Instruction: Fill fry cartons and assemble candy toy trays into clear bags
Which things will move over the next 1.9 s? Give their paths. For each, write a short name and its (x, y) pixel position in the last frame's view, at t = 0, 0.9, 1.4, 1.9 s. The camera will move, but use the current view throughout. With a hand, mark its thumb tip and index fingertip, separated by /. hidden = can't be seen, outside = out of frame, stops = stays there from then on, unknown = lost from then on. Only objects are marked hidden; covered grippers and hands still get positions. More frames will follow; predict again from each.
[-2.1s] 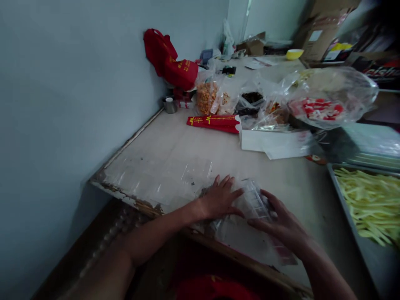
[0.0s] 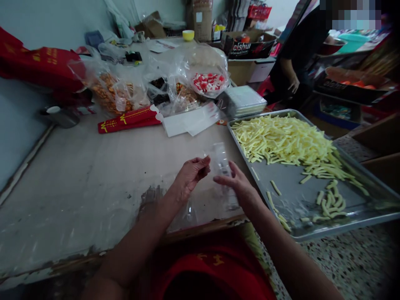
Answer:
thin stack of clear plastic trays: (224, 175) (288, 149) (282, 156) (132, 160)
clear plastic tray: hidden (240, 170) (232, 186) hidden
left hand: (209, 155)/(204, 162) (236, 140)/(225, 148) (229, 167)/(218, 156) (113, 157)/(122, 157)
right hand: (219, 175)/(222, 160) (284, 151)/(278, 142) (279, 165)/(277, 153) (121, 166)/(135, 134)

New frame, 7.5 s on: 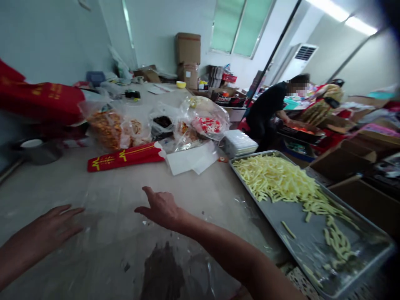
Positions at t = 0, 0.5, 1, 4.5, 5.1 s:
thick stack of clear plastic trays: (239, 139) (239, 139) (236, 136) (203, 167) hidden
clear plastic tray: hidden hidden hidden (173, 204) (165, 208)
left hand: (78, 222)/(88, 217) (214, 172)/(216, 171) (257, 148)/(250, 138) (174, 198)/(175, 190) (167, 217)/(170, 210)
right hand: (133, 212)/(143, 189) (257, 134)/(258, 138) (249, 135)/(249, 136) (202, 165)/(200, 168) unknown

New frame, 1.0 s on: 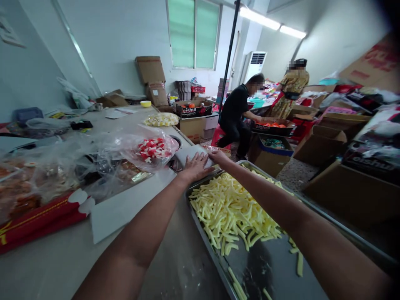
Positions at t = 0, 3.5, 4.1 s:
thick stack of clear plastic trays: (194, 156) (130, 227) hidden
left hand: (216, 169)/(209, 156) outside outside
right hand: (207, 152)/(209, 153) (124, 226)/(127, 230) unknown

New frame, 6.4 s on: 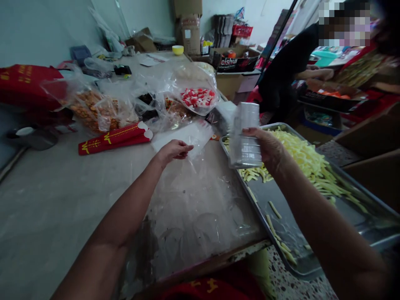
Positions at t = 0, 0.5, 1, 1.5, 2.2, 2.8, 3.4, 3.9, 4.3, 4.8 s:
thick stack of clear plastic trays: (245, 136) (220, 126) (246, 105) (237, 105) stops
clear plastic tray: (191, 163) (183, 177) stops
clear plastic tray: hidden hidden (187, 135) (194, 135) (177, 135) (193, 131) (209, 163) (210, 170) (204, 166) (209, 165)
left hand: (196, 147)/(189, 149) (221, 118)/(212, 124) (179, 121)/(174, 125) (197, 122)/(188, 131) (170, 117)/(164, 125) (182, 106)/(180, 120) (196, 185)/(196, 177) (204, 178)/(203, 176) (174, 174)/(172, 167) (201, 177)/(199, 174)
right hand: (245, 131)/(241, 129) (212, 136)/(219, 107) (237, 111)/(249, 91) (201, 130)/(208, 133) (238, 99)/(243, 97) (208, 125)/(212, 130) (216, 155)/(217, 151) (210, 160)/(208, 149) (211, 158)/(207, 148) (214, 158)/(210, 148)

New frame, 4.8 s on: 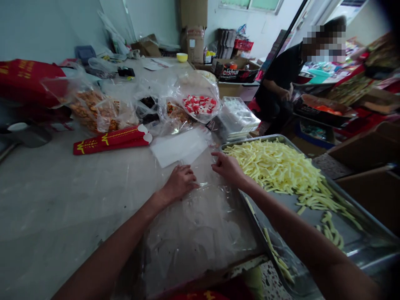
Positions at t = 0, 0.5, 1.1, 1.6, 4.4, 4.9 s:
left hand: (199, 186)/(197, 182) (192, 185)/(192, 183) (180, 199)/(179, 196) (114, 279)/(117, 271) unknown
right hand: (213, 167)/(210, 156) (209, 173)/(207, 164) (240, 177)/(237, 170) (267, 249)/(262, 242) unknown

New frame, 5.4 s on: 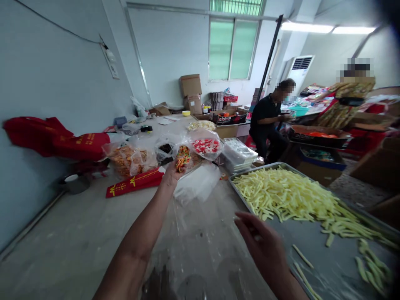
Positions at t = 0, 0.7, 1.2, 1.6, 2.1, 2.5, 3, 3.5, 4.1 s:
handful of colorful burger candies: (182, 159) (192, 204) (199, 200) (191, 204) (181, 208) (180, 216) (153, 227) (155, 232) (130, 234)
small round burger candy: hidden (236, 188) (225, 189) (225, 190) stops
small round burger candy: hidden hidden hidden hidden hidden (181, 201) (184, 203) (180, 203) (173, 204)
left hand: (184, 156)/(183, 158) (198, 200)/(195, 199) (203, 197)/(203, 197) unknown
right hand: (238, 223)/(236, 216) (235, 189)/(234, 191) (227, 188)/(225, 186) (207, 189)/(209, 192) (205, 195)/(207, 193) (182, 197)/(183, 198) (185, 202)/(188, 201) (159, 213)/(162, 213) (139, 218)/(149, 219)

